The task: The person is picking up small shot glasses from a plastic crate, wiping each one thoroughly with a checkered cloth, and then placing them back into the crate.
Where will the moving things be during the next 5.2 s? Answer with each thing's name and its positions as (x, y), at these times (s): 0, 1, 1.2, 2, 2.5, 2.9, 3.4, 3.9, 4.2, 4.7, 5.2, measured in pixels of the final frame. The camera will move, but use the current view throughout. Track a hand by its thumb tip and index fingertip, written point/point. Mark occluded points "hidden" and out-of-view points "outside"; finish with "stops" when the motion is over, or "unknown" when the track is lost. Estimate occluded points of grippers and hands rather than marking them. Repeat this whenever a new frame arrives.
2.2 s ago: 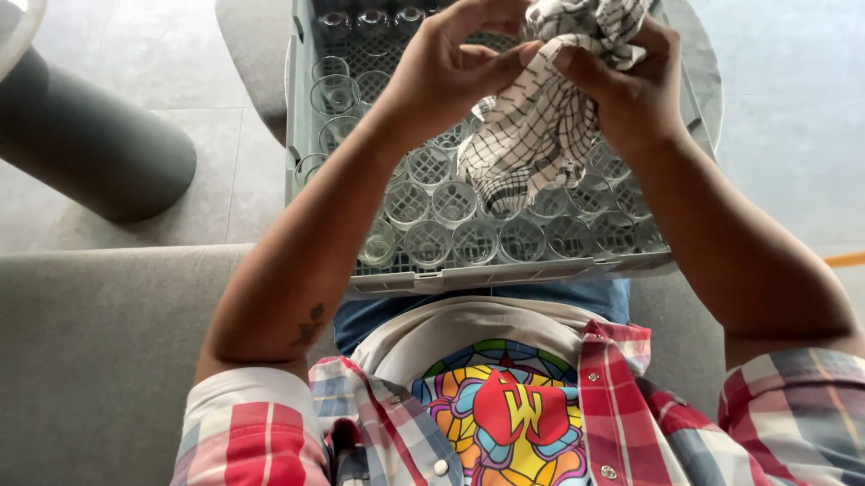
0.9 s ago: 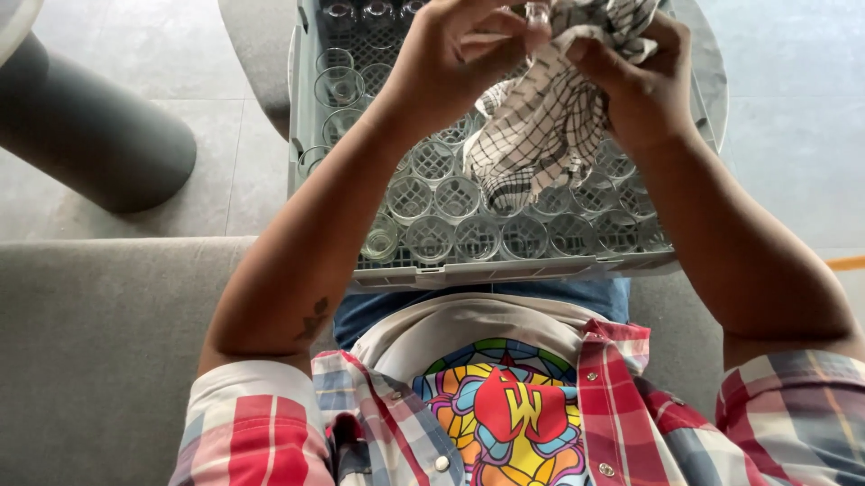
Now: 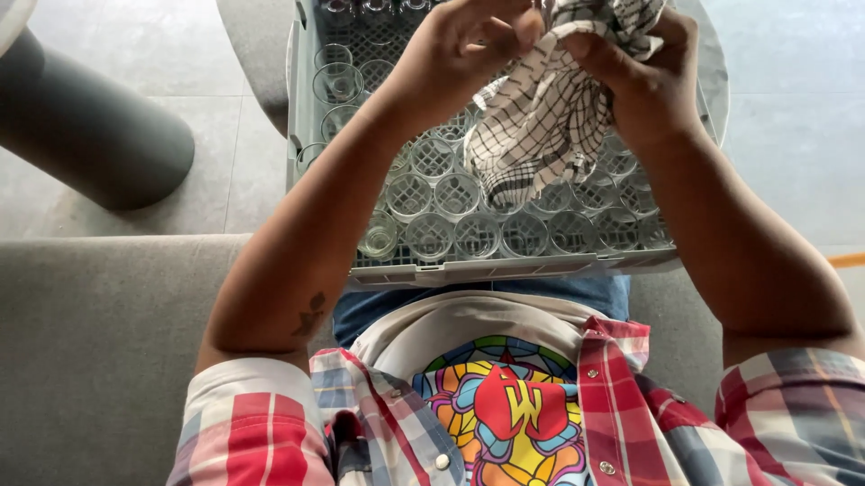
checkered cloth: (554, 97) (541, 95) (539, 87) (587, 62) (593, 23) (543, 28) (544, 15) (550, 46) (556, 71) (560, 48) (548, 69)
clear shot glass: (551, 19) (532, 21) (527, 12) outside outside (512, 7) (518, 27) outside (519, 8) (508, 2) (515, 10)
left hand: (528, 36)/(544, 18) (535, 41)/(520, 13) (527, 37)/outside outside (518, 8)/outside (527, 31)/outside (536, 66)/outside (505, 4)/outside outside outside (518, 25)/outside
right hand: (572, 40)/(576, 28) (547, 58)/(553, 48) (545, 58)/(554, 43) (664, 7)/outside outside/(654, 11) (595, 63)/outside (592, 72)/outside outside (600, 80)/outside (583, 11)/outside (567, 62)/(558, 17)

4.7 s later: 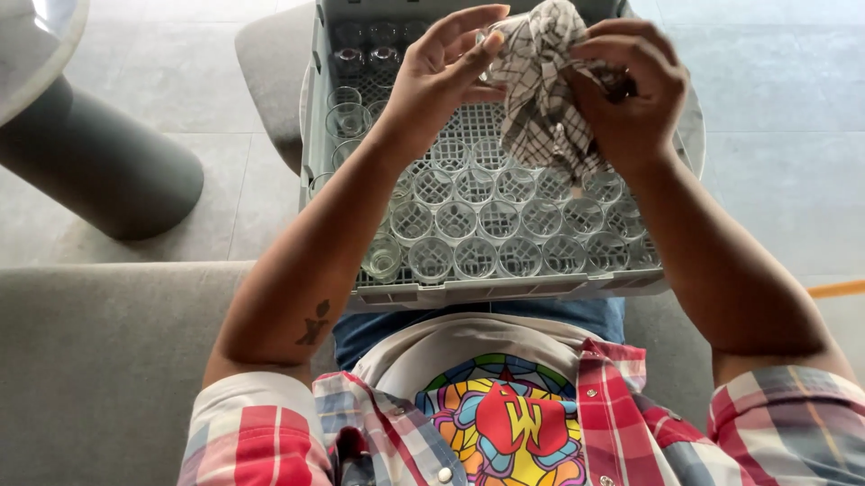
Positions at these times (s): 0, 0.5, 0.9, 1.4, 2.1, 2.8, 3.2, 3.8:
checkered cloth: (547, 92) (538, 110) (531, 125) (519, 124) (559, 102) (574, 122) (552, 107) (535, 132)
clear shot glass: (501, 54) (507, 60) (502, 68) (502, 69) (505, 78) (500, 82) (488, 76) (503, 92)
left hand: (496, 48)/(503, 12) (510, 72)/(513, 23) (512, 80)/(511, 39) (519, 84)/(507, 47) (525, 102)/(525, 44) (532, 106)/(531, 54) (520, 90)/(486, 58) (533, 104)/(524, 67)
right hand: (567, 61)/(583, 48) (555, 103)/(545, 66) (533, 131)/(526, 62) (498, 159)/(528, 63) (556, 88)/(561, 68) (591, 71)/(578, 50) (571, 143)/(645, 62) (505, 147)/(523, 70)

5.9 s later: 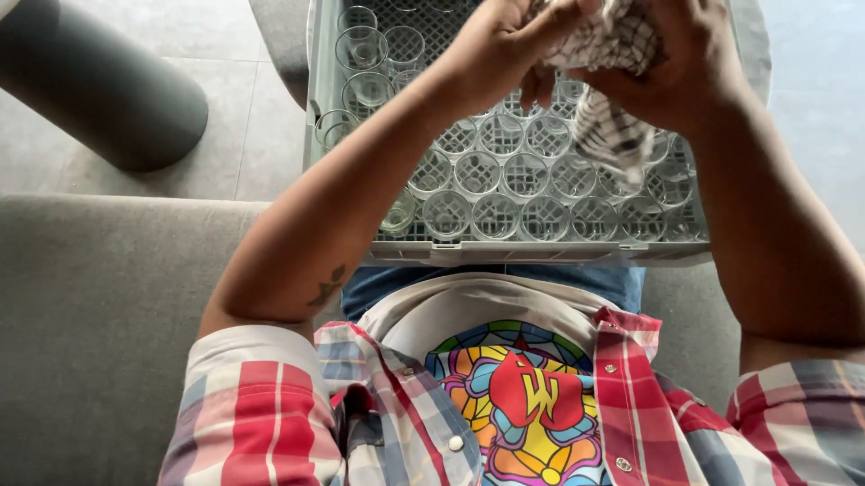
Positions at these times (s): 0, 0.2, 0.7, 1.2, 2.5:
checkered cloth: (611, 68) (616, 70) (659, 103) (650, 38) (587, 34)
clear shot glass: (574, 30) (567, 19) outside outside outside
left hand: (584, 15)/(578, 42) outside/(567, 14) (601, 77)/outside outside (607, 94)/outside
right hand: (573, 71)/outside (592, 62)/outside (630, 35)/(630, 40) outside (653, 14)/(692, 7)

